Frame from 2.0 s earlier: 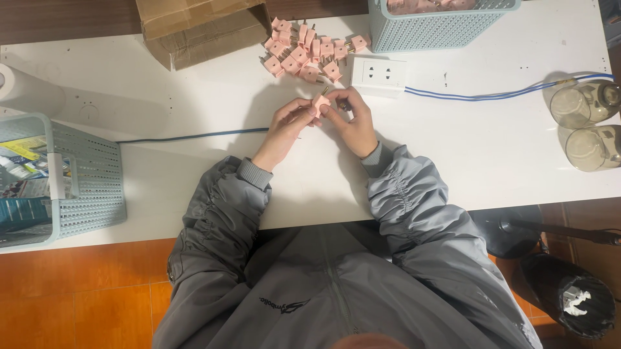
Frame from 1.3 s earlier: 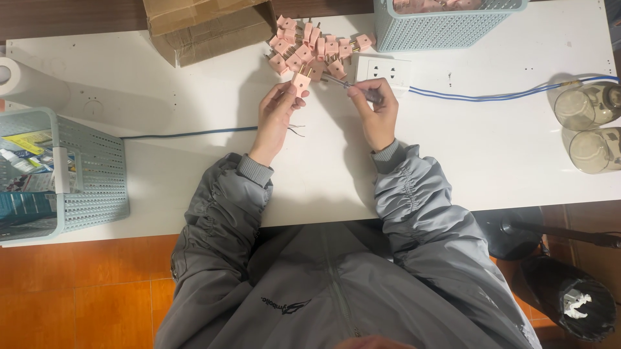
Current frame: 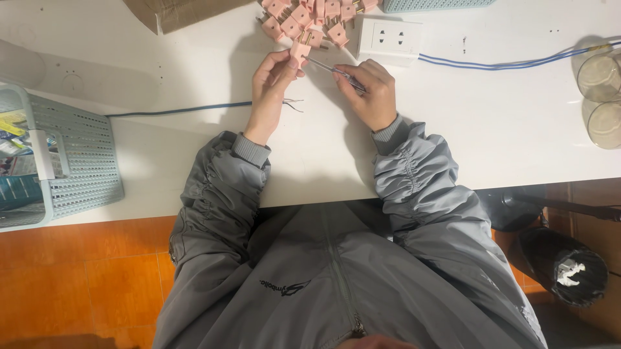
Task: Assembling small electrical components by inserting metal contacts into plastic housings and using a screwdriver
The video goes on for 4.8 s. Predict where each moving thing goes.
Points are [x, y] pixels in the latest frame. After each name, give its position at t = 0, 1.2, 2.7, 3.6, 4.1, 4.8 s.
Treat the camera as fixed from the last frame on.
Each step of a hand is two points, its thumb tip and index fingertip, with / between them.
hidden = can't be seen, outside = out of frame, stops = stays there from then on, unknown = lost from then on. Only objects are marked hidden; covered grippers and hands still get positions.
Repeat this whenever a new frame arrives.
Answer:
left hand: [294, 63]/[296, 57] [302, 66]/[295, 52] [295, 64]/[297, 54] [304, 69]/[301, 60] stops

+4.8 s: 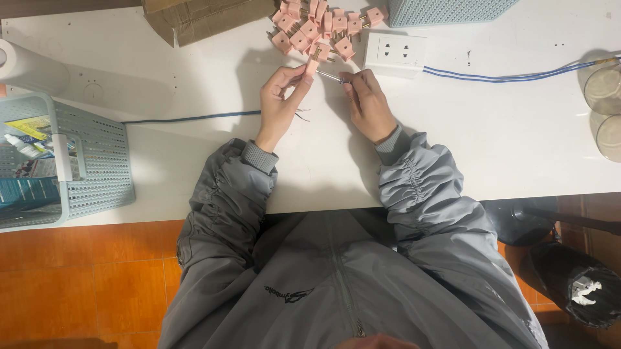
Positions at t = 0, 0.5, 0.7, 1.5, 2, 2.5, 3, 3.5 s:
pink plug body with metal prongs: [312, 66] [314, 68] [316, 69] [318, 72] [316, 70] [315, 69] [313, 72] [309, 78]
clear-handled screwdriver: [339, 80] [344, 84] [342, 80] [345, 86] [346, 85] [339, 79] [340, 87] [331, 98]
left hand: [311, 77]/[307, 70] [312, 80]/[307, 73] [313, 81]/[308, 74] [313, 83]/[309, 76] [311, 82]/[308, 75] [310, 80]/[307, 76] [306, 86]/[306, 82] [294, 89]/[296, 94]
right hand: [346, 81]/[342, 77] [343, 87]/[351, 82] [347, 79]/[345, 80] [342, 89]/[351, 84] [337, 92]/[347, 80] [347, 81]/[344, 81] [333, 93]/[340, 83] [334, 102]/[331, 105]

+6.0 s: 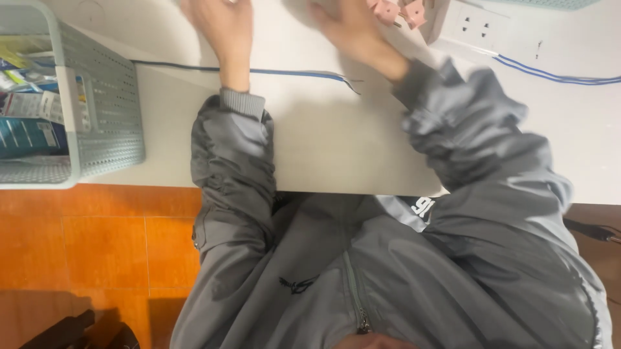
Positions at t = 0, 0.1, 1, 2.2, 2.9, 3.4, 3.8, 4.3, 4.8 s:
pink plug body with metal prongs: hidden hidden hidden hidden [379, 80] [380, 81] [377, 94] [373, 96] [366, 96]
clear-handled screwdriver: hidden hidden hidden [453, 40] [459, 59] [444, 69] [443, 71] [419, 85] [405, 81]
blue cable with stripped ends: [254, 71] [254, 71] [249, 78] [237, 65] stops
right hand: [315, 6]/outside [358, 26]/[343, 25] [379, 86]/[378, 69] [454, 49]/[458, 40] [460, 65]/[484, 37] [447, 72]/[463, 56] [446, 73]/[459, 60] [420, 87]/[426, 72] [393, 84]/[397, 69]

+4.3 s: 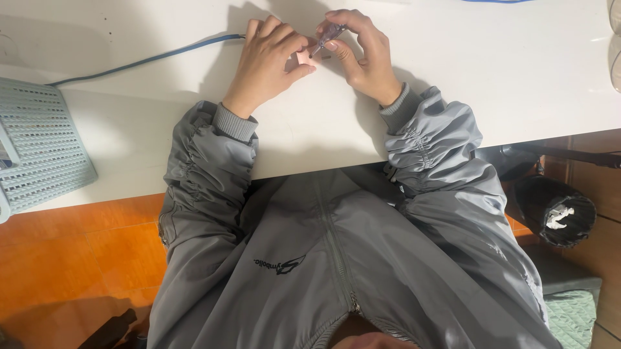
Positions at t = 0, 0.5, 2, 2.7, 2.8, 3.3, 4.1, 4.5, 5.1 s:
pink plug body with metal prongs: [306, 58] [300, 60] [302, 55] [301, 57] [305, 56] [301, 57] [301, 58] [299, 60] [312, 44]
clear-handled screwdriver: [328, 37] [313, 36] [315, 41] [315, 41] [318, 37] [316, 43] [315, 41] [315, 45] [374, 1]
left hand: [313, 67]/[302, 56] [313, 67]/[304, 48] [312, 66]/[301, 55] [314, 70]/[300, 54] [312, 70]/[299, 54] [313, 68]/[301, 55] [311, 69]/[302, 55] [312, 70]/[300, 59] [312, 50]/[312, 32]
right hand: [329, 39]/[329, 20] [299, 42]/[301, 24] [310, 45]/[306, 20] [311, 47]/[307, 20] [318, 42]/[308, 9] [309, 47]/[304, 24] [308, 49]/[304, 17] [305, 50]/[304, 24] [379, 5]/[369, 1]

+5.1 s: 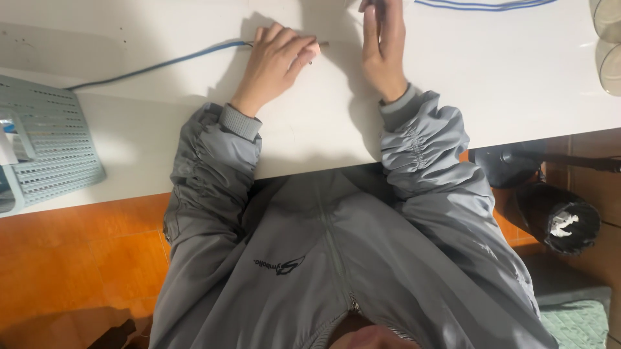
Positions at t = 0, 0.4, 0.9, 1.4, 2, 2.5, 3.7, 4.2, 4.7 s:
pink plug body with metal prongs: [313, 49] [297, 33] [255, 17] [264, 13] [308, 59] [303, 73] [306, 65] stops
clear-handled screwdriver: [370, 5] [355, 63] [343, 68] [330, 51] [339, 57] [341, 60] [335, 30] [333, 30] [326, 44]
small dark screw: hidden [304, 50] [304, 50] [288, 40] hidden hidden hidden hidden hidden
left hand: [313, 54]/[313, 38] [286, 22]/[296, 9] [239, 6]/[250, 28] [246, 1]/[247, 16] [302, 47]/[307, 33] [293, 35]/[299, 25] [314, 70]/[304, 61] stops
right hand: [374, 8]/[365, 6] [330, 57]/[328, 57] [310, 69]/[305, 66] [298, 50]/[293, 44] [306, 72]/[310, 49] [305, 76]/[310, 54] [340, 26]/[341, 13] [334, 32]/[331, 20] [330, 43]/[321, 22]

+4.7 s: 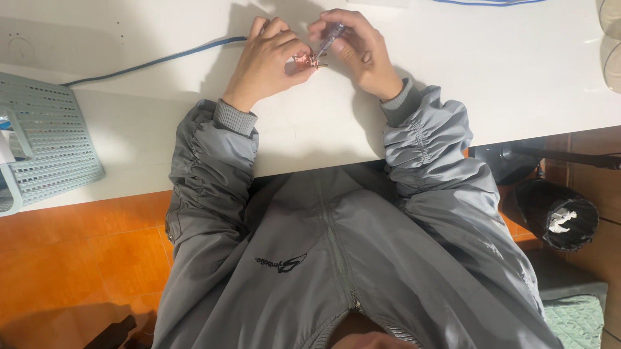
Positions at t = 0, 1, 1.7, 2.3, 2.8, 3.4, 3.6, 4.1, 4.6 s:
clear-handled screwdriver: [329, 41] [320, 42] [325, 41] outside [344, 7] [350, 8] stops
blue cable with stripped ends: [172, 56] [172, 56] [172, 56] [172, 56] [162, 60] [172, 63] [176, 67] [173, 71] [183, 67]
left hand: [316, 64]/[303, 61] [310, 65]/[297, 59] [312, 65]/[301, 59] [310, 37]/[306, 28] [248, 39]/[238, 39] [278, 28]/[274, 39] [288, 30]/[284, 42] [285, 37]/[285, 46] [299, 57]/[296, 55]
right hand: [333, 40]/[324, 18] [318, 46]/[312, 25] [325, 47]/[318, 17] outside [369, 22]/[359, 10] [306, 44]/[314, 27] [298, 50]/[307, 34] [300, 54]/[310, 46] [314, 55]/[319, 50]

